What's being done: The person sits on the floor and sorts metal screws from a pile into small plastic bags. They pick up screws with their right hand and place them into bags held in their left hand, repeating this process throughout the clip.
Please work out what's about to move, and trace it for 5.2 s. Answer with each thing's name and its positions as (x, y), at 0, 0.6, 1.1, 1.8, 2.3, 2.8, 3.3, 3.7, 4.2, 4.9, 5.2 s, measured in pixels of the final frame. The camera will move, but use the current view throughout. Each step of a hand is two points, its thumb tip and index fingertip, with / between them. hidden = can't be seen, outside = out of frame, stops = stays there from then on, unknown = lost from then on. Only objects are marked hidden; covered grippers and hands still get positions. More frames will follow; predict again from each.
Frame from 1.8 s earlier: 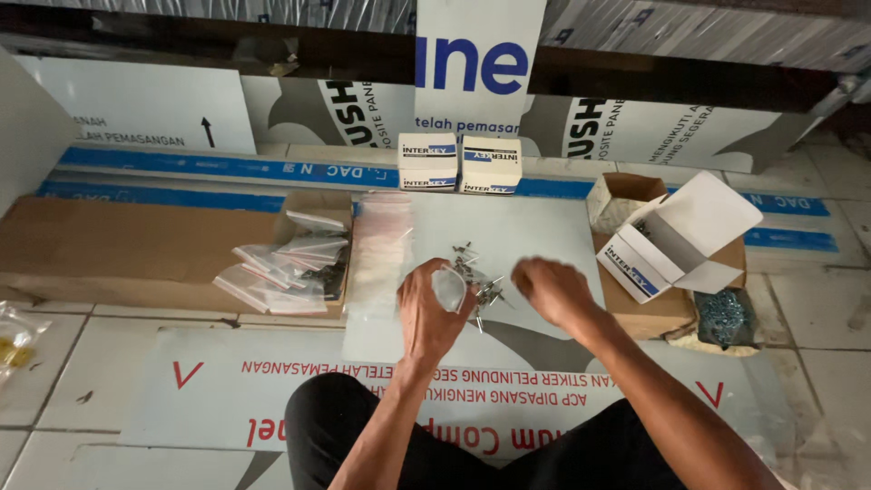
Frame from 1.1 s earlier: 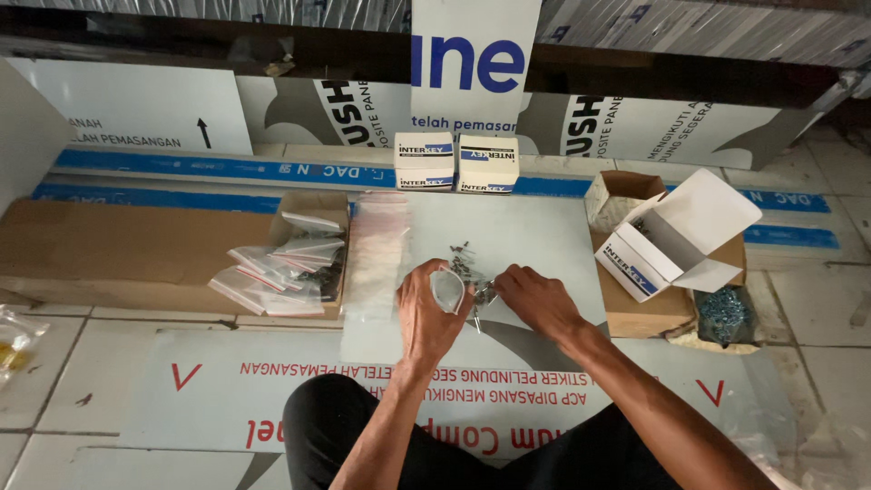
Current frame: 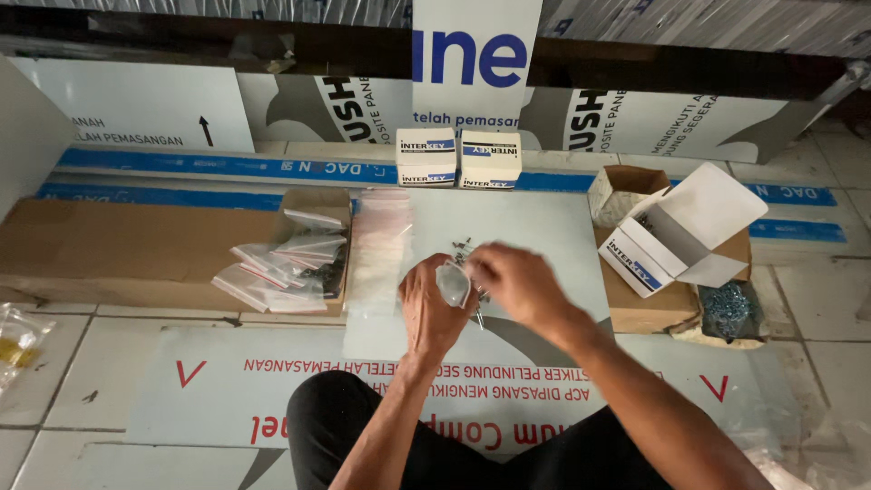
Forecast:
right hand: (469, 266)/(466, 265) (513, 289)/(512, 285) (511, 270)/(509, 264) (501, 254)/(498, 249) (527, 286)/(526, 289) (518, 316)/(513, 307) (453, 284)/(455, 275) (482, 320)/(491, 315) (490, 316)/(493, 307) (461, 277)/(466, 271) (475, 252)/(472, 249)

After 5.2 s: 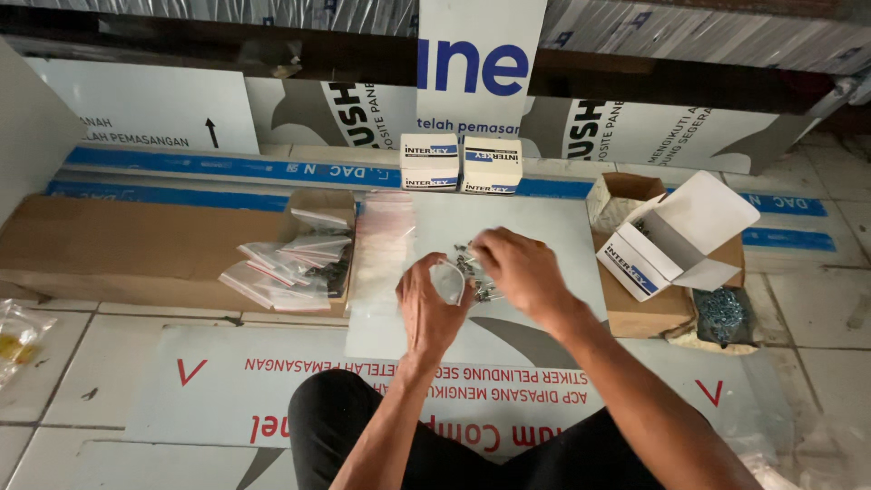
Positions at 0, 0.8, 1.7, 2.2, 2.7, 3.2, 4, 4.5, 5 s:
right hand: (477, 252)/(473, 249) (505, 288)/(502, 286) (470, 283)/(454, 263) (498, 325)/(486, 320) (522, 292)/(518, 282) (512, 288)/(512, 288) (467, 253)/(467, 250) (507, 309)/(503, 305) (494, 308)/(491, 302)

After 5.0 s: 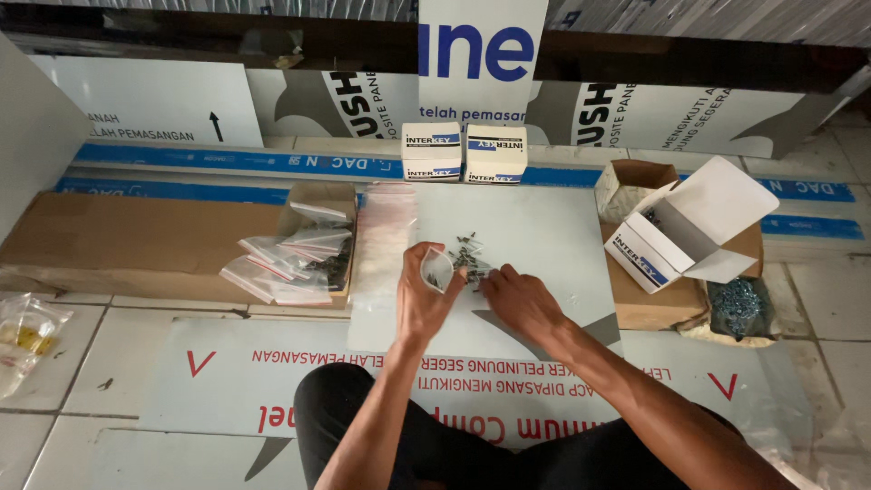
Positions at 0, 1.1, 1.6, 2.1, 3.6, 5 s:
small clear zip plastic bag: (435, 271) (434, 260) (424, 261) (420, 259) (460, 265) (435, 262)
left hand: (464, 270)/(439, 247) (465, 265)/(446, 239) (450, 260)/(431, 236) (445, 253)/(430, 231) (454, 266)/(477, 243) (463, 266)/(436, 235)
right hand: (496, 300)/(493, 294) (456, 239)/(456, 243) (509, 296)/(506, 289) (498, 295)/(486, 287) (471, 241)/(474, 248) (496, 264)/(495, 257)

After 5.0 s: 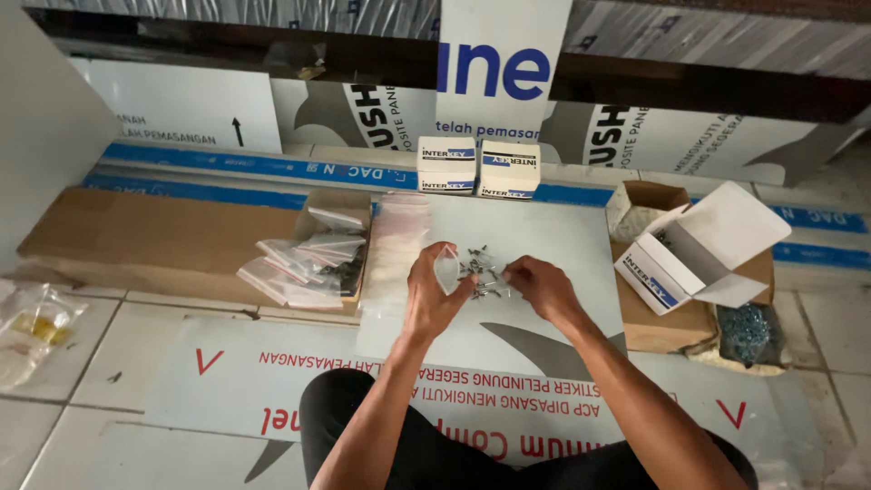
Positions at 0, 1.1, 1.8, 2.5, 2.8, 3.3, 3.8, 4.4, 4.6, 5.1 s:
right hand: (507, 276)/(506, 270) (512, 285)/(508, 273) (509, 301)/(510, 291) (487, 263)/(496, 268) (452, 263)/(461, 257) (536, 237)/(523, 234) (528, 269)/(524, 268) (511, 276)/(510, 279) (497, 287)/(509, 282) (453, 260)/(461, 254)

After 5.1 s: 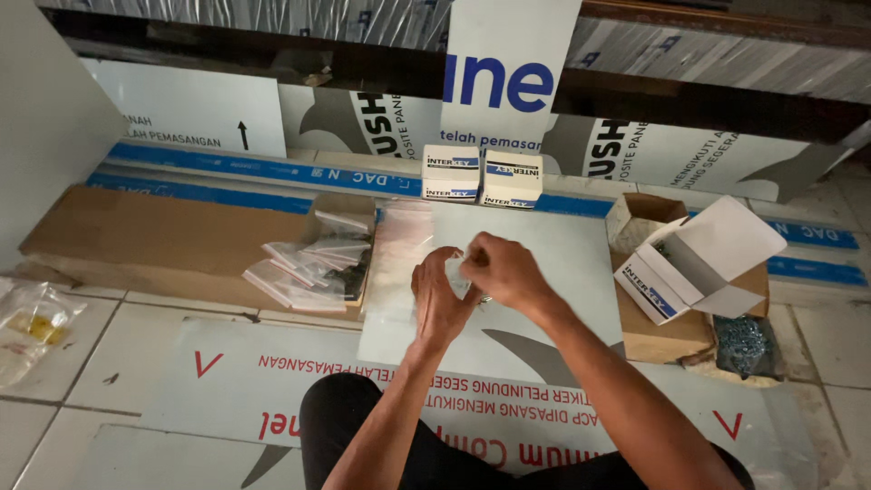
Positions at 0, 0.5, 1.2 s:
right hand: (463, 268)/(470, 262) (497, 291)/(491, 283) (505, 278)/(503, 277)

